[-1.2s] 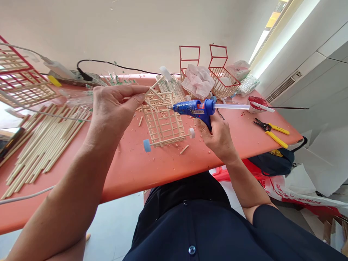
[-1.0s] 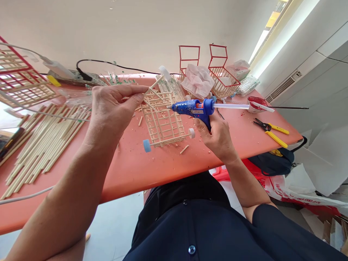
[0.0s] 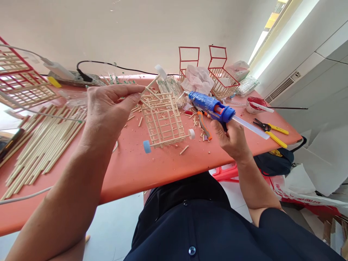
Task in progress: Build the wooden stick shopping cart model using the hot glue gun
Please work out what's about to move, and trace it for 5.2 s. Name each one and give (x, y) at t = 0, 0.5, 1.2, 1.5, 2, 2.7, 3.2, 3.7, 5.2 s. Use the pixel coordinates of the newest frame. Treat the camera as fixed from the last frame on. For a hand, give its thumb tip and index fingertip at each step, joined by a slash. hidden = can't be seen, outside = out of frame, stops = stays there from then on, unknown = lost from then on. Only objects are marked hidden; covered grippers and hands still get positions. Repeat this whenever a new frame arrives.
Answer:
blue hot glue gun: (213, 108) (220, 117) (230, 126) stops
stick axle with two white bottle-cap wheels: (145, 88) (146, 87) (151, 83) (154, 83) (155, 92) (155, 94) (155, 93) (155, 94) (153, 96)
left hand: (142, 96)/(146, 87) (146, 95)/(146, 85) (150, 87)/(150, 82) (155, 88)/(156, 82) (152, 93)/(153, 91) (152, 95)/(155, 93) (153, 96)/(151, 92) (152, 95)/(152, 92) (150, 98)/(146, 84)
right hand: (210, 121)/(206, 115) (228, 122)/(223, 111) (223, 110)/(220, 96) (179, 78)/(181, 66) (163, 83)/(164, 80) (166, 87)/(165, 85) (167, 86)/(166, 84) (170, 89)/(169, 81) (157, 100)/(160, 95)

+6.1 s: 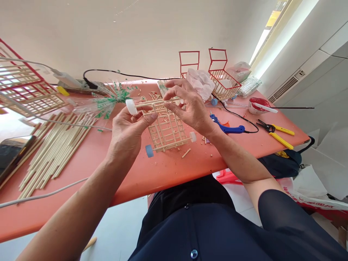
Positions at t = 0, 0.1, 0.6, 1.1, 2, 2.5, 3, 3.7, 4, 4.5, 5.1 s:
right hand: (163, 102)/(162, 101) (163, 102)/(162, 102) (164, 104)/(164, 103) (174, 95)/(177, 90) (164, 108)/(166, 103) (166, 107)/(166, 105) (167, 106)/(164, 106) (183, 87)/(179, 93) (175, 109)/(173, 111) (167, 108)/(168, 112) (166, 109)/(173, 115)

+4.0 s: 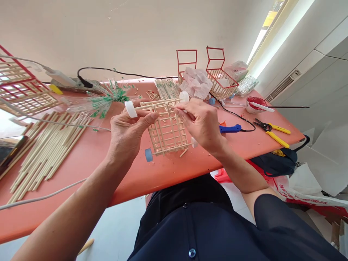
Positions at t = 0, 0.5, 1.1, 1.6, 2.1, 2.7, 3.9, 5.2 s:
right hand: (172, 108)/(170, 110) (164, 107)/(166, 111) (163, 108)/(170, 114) (179, 102)/(181, 106) (168, 102)/(164, 99) (161, 101)/(163, 106) stops

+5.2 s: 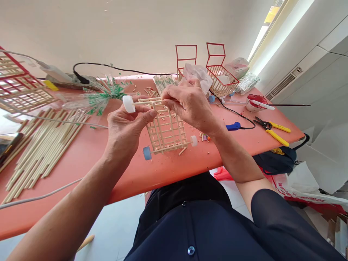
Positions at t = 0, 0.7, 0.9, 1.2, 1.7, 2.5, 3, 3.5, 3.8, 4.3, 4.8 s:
right hand: (161, 97)/(164, 104) (163, 99)/(166, 106) (166, 99)/(166, 106) (165, 100)/(166, 108) (165, 100)/(165, 107) (171, 88)/(167, 92) (160, 94)/(156, 91) (145, 94)/(155, 102) (150, 101)/(157, 108) (150, 101)/(155, 108) (149, 97)/(160, 110)

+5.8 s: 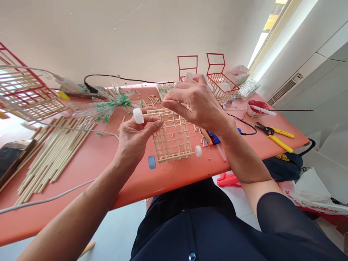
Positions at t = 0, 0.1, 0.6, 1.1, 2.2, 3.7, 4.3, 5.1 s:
wooden stick cart frame with blue and white wheels: (171, 136) (170, 136) (170, 136) (171, 135) (171, 136) (171, 136) (172, 138) (164, 131)
stick axle with two white bottle-cap wheels: (164, 112) (164, 112) (164, 112) (164, 113) (164, 114) (165, 114) (166, 114) (156, 107)
left hand: (167, 122)/(159, 121) (167, 121)/(160, 123) (167, 121)/(160, 122) (157, 116)/(156, 121) (152, 115)/(142, 115) (166, 121)/(161, 123) (164, 122)/(161, 124) (156, 117)/(152, 118)
right hand: (158, 99)/(165, 107) (159, 104)/(165, 110) (157, 112)/(160, 117) (158, 111)/(161, 117) (158, 113)/(160, 116) (157, 101)/(164, 110) (202, 109)/(201, 117) (173, 125)/(168, 119)

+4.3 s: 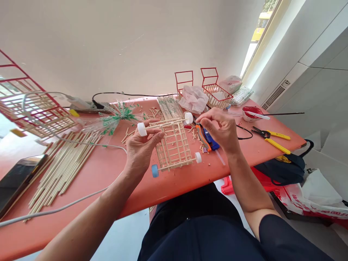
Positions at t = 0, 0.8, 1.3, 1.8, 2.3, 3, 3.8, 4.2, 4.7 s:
wooden stick cart frame with blue and white wheels: (172, 146) (164, 140) (159, 135) (162, 134) (164, 136) stops
stick axle with two white bottle-cap wheels: (165, 124) (157, 118) (151, 115) (152, 115) (155, 115) (154, 115) (156, 116) stops
left hand: (164, 131)/(161, 134) (157, 127)/(153, 128) (151, 123)/(148, 124) (153, 124)/(150, 124) (156, 124)/(151, 125) (155, 123)/(152, 123) (156, 124)/(153, 125) stops
right hand: (197, 119)/(197, 125) (172, 134)/(168, 128) (169, 124)/(166, 124) (169, 121)/(172, 116) (169, 114)/(167, 99) (142, 121)/(153, 116) (150, 119)/(160, 122) stops

